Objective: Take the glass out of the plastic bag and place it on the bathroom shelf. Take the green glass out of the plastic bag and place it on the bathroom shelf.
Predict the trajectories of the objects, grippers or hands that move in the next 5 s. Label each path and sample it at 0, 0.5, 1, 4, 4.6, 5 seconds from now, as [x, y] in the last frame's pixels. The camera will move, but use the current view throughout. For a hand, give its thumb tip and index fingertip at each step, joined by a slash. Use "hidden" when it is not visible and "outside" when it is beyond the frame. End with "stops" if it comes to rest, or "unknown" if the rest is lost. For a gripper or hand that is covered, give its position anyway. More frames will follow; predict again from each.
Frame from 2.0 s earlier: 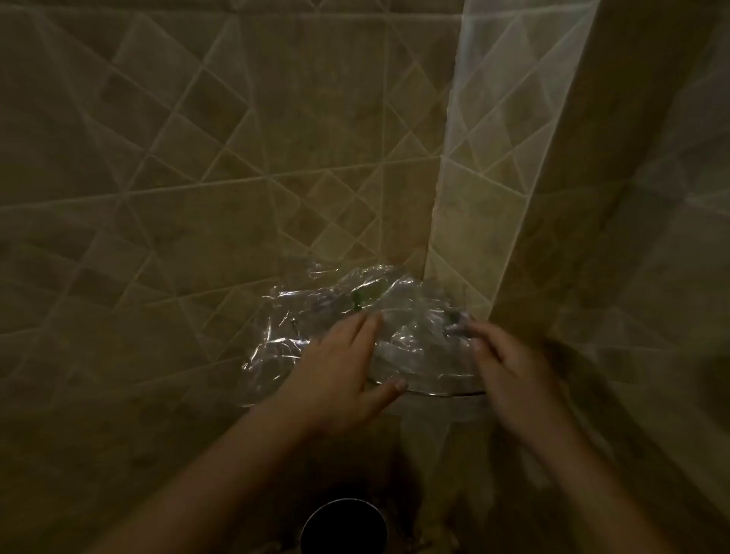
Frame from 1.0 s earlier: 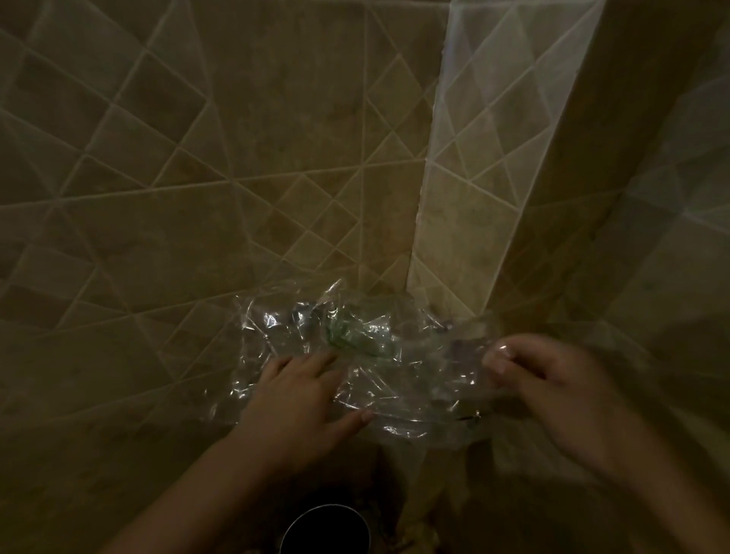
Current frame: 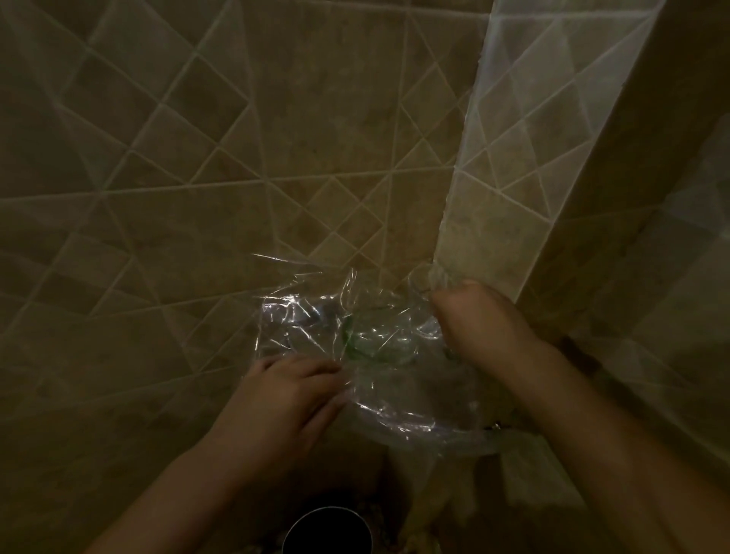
clear plastic bag: [371, 354] [369, 356] [371, 364] [361, 403] [428, 460] [413, 423]
green drinking glass: [379, 337] [379, 337] [378, 347] [370, 302] stops
left hand: [347, 398]/[351, 388] [335, 424]/[340, 365] [396, 352]/[388, 311] [414, 486]/[426, 409] [450, 508]/[479, 443] [373, 376]/[386, 321]
right hand: [452, 319]/[439, 313] [442, 308]/[428, 293] [474, 400]/[458, 391] [435, 522]/[431, 400] [457, 423]/[457, 398] [438, 377]/[424, 364]

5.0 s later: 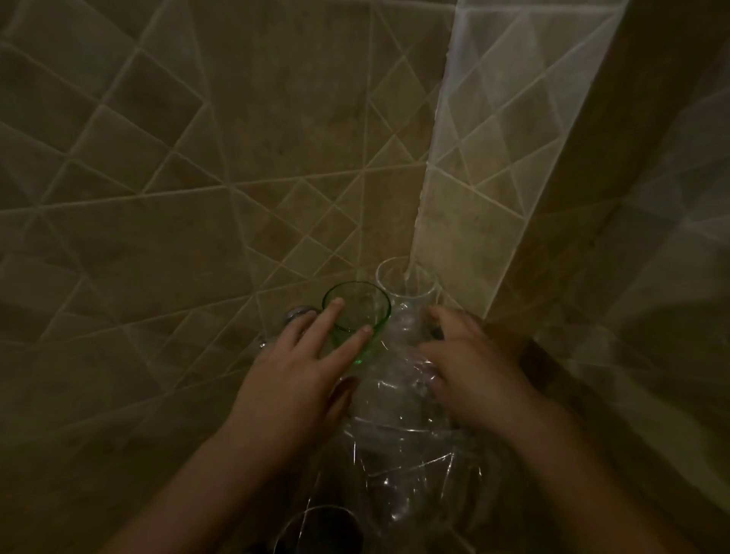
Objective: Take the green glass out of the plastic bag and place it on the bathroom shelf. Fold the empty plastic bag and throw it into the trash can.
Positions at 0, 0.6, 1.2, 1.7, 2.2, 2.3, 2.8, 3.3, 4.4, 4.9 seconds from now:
clear plastic bag: [399, 428] [391, 406] [386, 408] [395, 423] outside outside outside outside outside outside
left hand: [356, 384]/[367, 327] [329, 371]/[362, 317] [325, 344]/[360, 293] [363, 411]/[343, 334] outside/[330, 522] outside outside outside outside outside
right hand: [422, 379]/[407, 367] [406, 352]/[396, 324] [407, 349]/[389, 318] [416, 400]/[422, 344] [510, 529]/[528, 447] outside/[530, 475] outside [318, 501]/[354, 441] outside outside

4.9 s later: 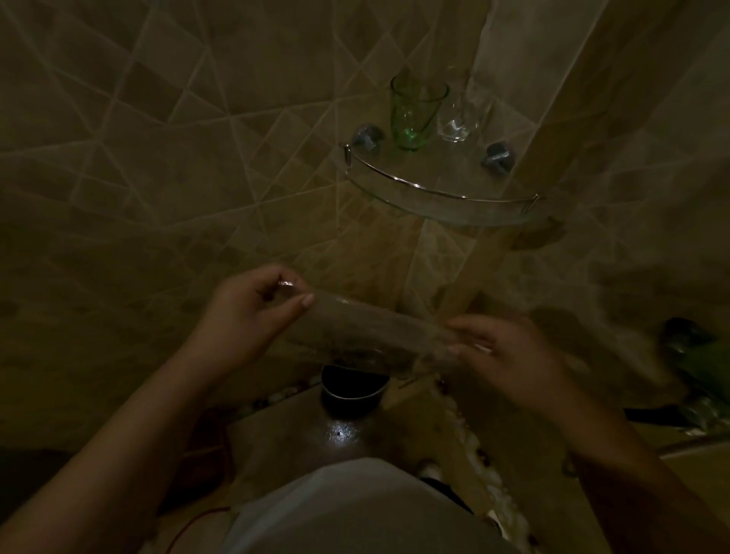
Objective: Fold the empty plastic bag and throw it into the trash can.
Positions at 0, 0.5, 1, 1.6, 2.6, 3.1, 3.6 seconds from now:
clear plastic bag: [371, 334] [363, 345] [355, 338] [352, 374] [362, 340] [350, 377] [362, 396]
left hand: [310, 297]/[309, 294] [334, 344]/[344, 344] [311, 322]/[325, 316] [301, 308]/[325, 316] [346, 381]/[351, 380] [341, 402]/[345, 404] [351, 397]/[352, 403]
right hand: [449, 349]/[440, 325] [421, 373]/[414, 375] [413, 337]/[414, 338] [412, 355]/[404, 337] [396, 373]/[395, 379] [373, 398]/[369, 398] [375, 392]/[374, 396]

